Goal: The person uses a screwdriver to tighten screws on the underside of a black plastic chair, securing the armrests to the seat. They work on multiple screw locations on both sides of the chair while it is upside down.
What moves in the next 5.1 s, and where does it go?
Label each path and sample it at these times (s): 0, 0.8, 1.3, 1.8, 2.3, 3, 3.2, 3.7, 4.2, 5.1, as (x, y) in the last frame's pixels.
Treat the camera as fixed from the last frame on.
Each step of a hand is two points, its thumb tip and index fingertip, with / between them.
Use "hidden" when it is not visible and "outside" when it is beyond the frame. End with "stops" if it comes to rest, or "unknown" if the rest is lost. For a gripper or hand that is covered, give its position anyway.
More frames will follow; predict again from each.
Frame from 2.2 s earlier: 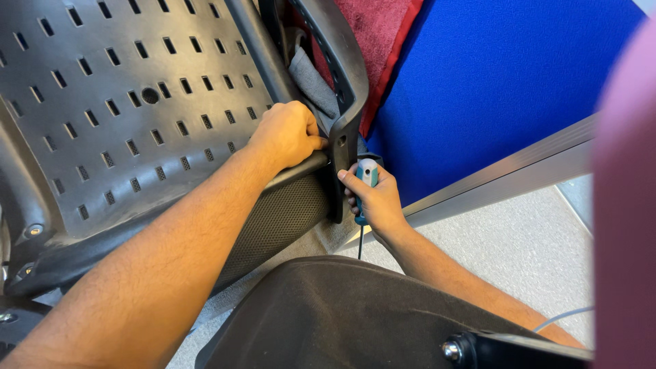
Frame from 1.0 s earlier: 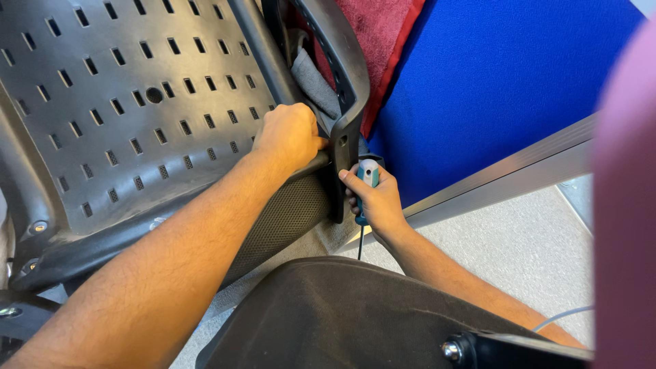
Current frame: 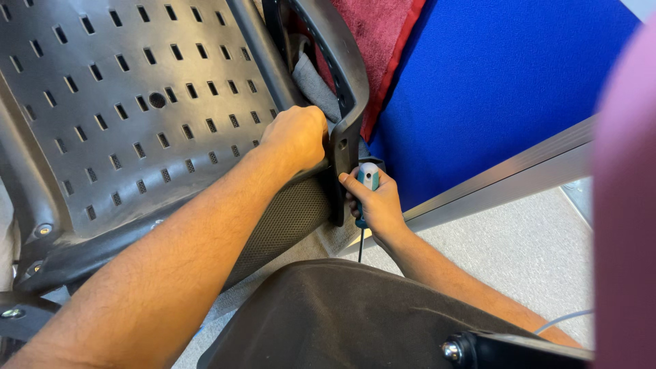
left hand: (317, 145)/(323, 135) (315, 145)/(318, 135) (319, 146)/(318, 135) (314, 145)/(312, 134) (319, 144)/(309, 131) (312, 145)/(315, 133) (317, 143)/(309, 130) stops

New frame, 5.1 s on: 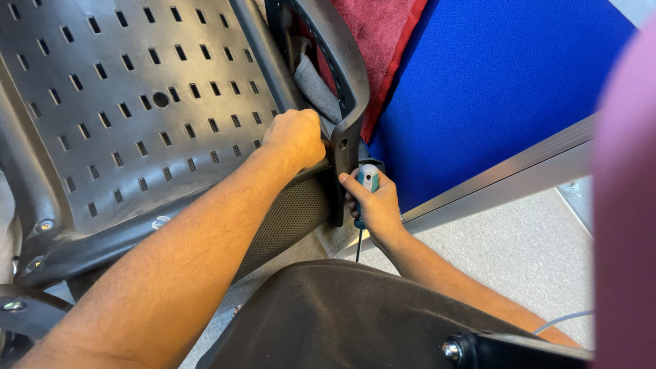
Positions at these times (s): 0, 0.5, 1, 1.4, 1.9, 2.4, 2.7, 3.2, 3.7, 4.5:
teal and white screwdriver: (365, 199) (363, 196) (372, 96) (351, 102) (357, 104) (350, 111) (354, 111) (355, 104) (350, 104) (338, 102)
left hand: (320, 147)/(309, 134) (323, 146)/(321, 137) (323, 144)/(318, 145) stops
right hand: (342, 177)/(350, 181) (345, 175)/(349, 171) (365, 109)/(385, 64) (335, 112)/(355, 66) (343, 114)/(363, 69) (328, 129)/(352, 83) (327, 127)/(366, 87) (332, 115)/(367, 74) (323, 117)/(362, 73) (322, 106)/(343, 64)

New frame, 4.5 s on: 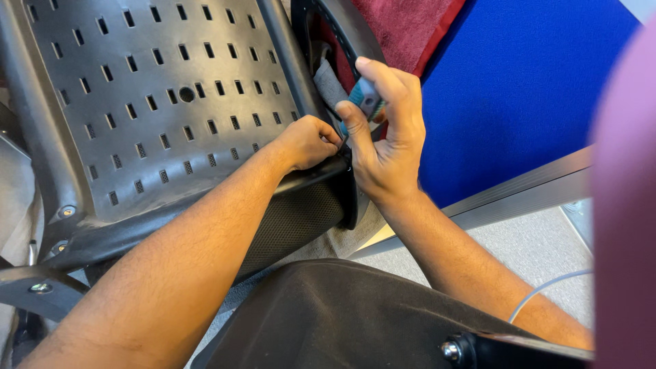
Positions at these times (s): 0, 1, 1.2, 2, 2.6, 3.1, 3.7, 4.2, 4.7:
teal and white screwdriver: (362, 105) (347, 120) (344, 115) (337, 122) (353, 116) (354, 108) (365, 110) (378, 109) (373, 103)
right hand: (346, 108)/(368, 69) (323, 125)/(338, 88) (337, 133)/(342, 90) (335, 139)/(335, 104) (336, 125)/(349, 91) (334, 117)/(357, 82) (367, 122)/(380, 82) (361, 105)/(385, 69) (354, 95)/(379, 63)

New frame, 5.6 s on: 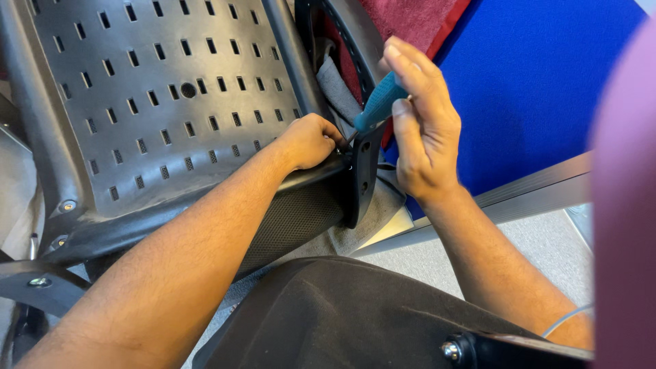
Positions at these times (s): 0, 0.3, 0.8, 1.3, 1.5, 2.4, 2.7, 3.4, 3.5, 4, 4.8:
teal and white screwdriver: (379, 105) (370, 98) (368, 101) (370, 104) (368, 99) (375, 109) (361, 108) (380, 101) (375, 101) stops
right hand: (377, 101)/(387, 66) (360, 101)/(376, 63) (363, 103)/(387, 62) (358, 98)/(375, 63) (373, 94)/(376, 47) (353, 103)/(382, 70) (377, 108)/(372, 67) (400, 86)/(400, 42) (386, 94)/(387, 54) (352, 103)/(375, 65) (371, 95)/(381, 58)

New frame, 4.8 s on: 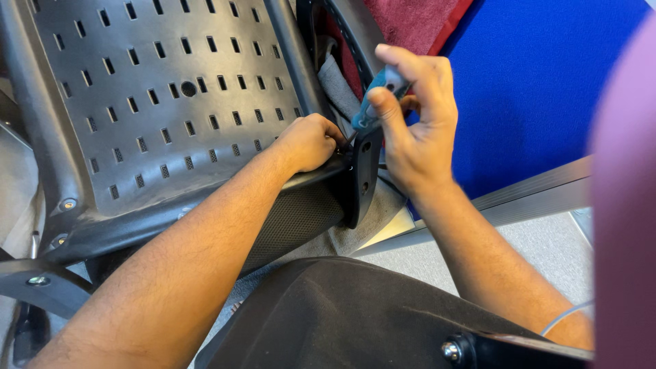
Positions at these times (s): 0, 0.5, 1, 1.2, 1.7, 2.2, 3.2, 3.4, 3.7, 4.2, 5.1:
teal and white screwdriver: (376, 99) (378, 97) (364, 108) (368, 106) (364, 106) (371, 102) (369, 107) (370, 102) (392, 99) (349, 98) (91, 284)
left hand: (329, 143)/(343, 143) (328, 143)/(341, 143) (326, 143)/(342, 143) (326, 142)/(343, 143) (328, 145)/(341, 143) (331, 146)/(342, 144) (328, 143)/(341, 144) (326, 142)/(340, 142) (325, 130)/(338, 127) (100, 123)/(113, 102) (13, 325)/outside
right hand: (375, 94)/(386, 57) (377, 88)/(387, 53) (362, 98)/(365, 64) (377, 101)/(376, 59) (370, 109)/(374, 63) (362, 104)/(376, 64) (362, 106)/(371, 63) (378, 110)/(381, 51) (403, 100)/(429, 45) (358, 95)/(397, 36) (32, 311)/outside

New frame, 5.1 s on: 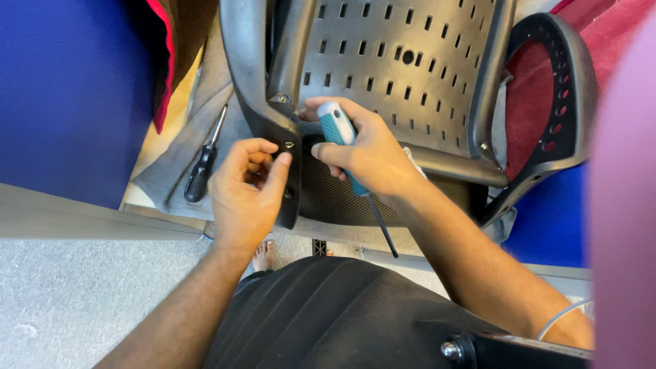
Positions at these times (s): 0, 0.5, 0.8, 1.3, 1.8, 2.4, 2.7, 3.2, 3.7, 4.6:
teal and white screwdriver: (348, 156) (327, 154) (326, 156) (327, 157) (415, 149) (459, 128) (464, 128) (459, 133) stops
small silver screw: (289, 146) (290, 142) (290, 141) (292, 147) (291, 131) (289, 115) (289, 109) (279, 113) (275, 113) hidden
left hand: (285, 156)/(273, 149) (288, 150)/(277, 147) (289, 149)/(280, 139) (289, 155)/(282, 149) (308, 51)/(293, 39) (294, 97)/(299, 93) (281, 105)/(281, 103) (275, 111)/(271, 101) (272, 115)/(268, 104) (279, 117)/(265, 106)
right hand: (316, 152)/(305, 108) (293, 154)/(292, 119) (297, 156)/(291, 126) (296, 159)/(291, 129) (391, 135)/(385, 102) (431, 138)/(454, 126) (435, 135)/(457, 124) (431, 142)/(450, 133) (428, 142)/(443, 128) (428, 143)/(441, 129)

